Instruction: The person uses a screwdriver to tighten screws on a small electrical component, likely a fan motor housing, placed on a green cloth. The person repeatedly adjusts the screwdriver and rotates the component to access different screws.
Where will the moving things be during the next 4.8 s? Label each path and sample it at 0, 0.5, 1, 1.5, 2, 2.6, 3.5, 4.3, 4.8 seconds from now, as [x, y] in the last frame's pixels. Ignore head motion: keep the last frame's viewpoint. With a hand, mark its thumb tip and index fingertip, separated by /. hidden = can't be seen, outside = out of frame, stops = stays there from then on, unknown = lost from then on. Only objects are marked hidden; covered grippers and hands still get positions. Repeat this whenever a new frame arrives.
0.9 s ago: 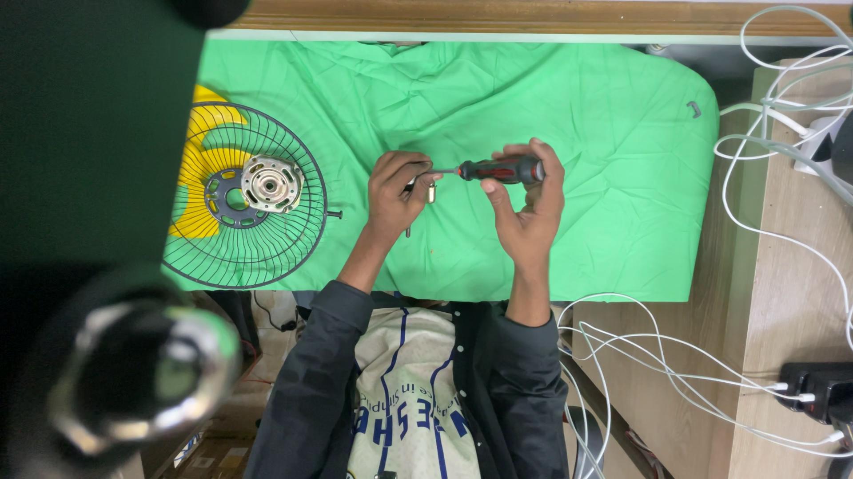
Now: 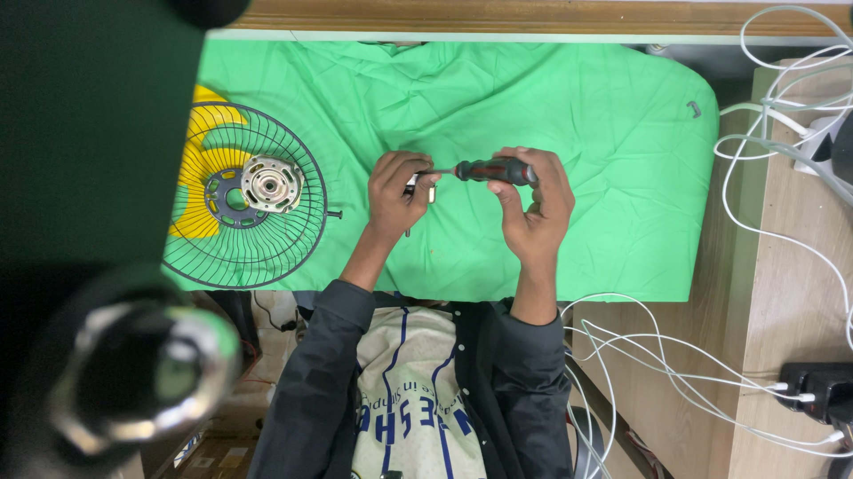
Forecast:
right hand: [485, 178]/[520, 148] [493, 176]/[521, 141] [490, 178]/[518, 137] [493, 172]/[524, 132] [492, 174]/[528, 145] [494, 184]/[531, 150] [494, 178]/[537, 139] [482, 173]/[531, 145] [499, 168]/[540, 139]

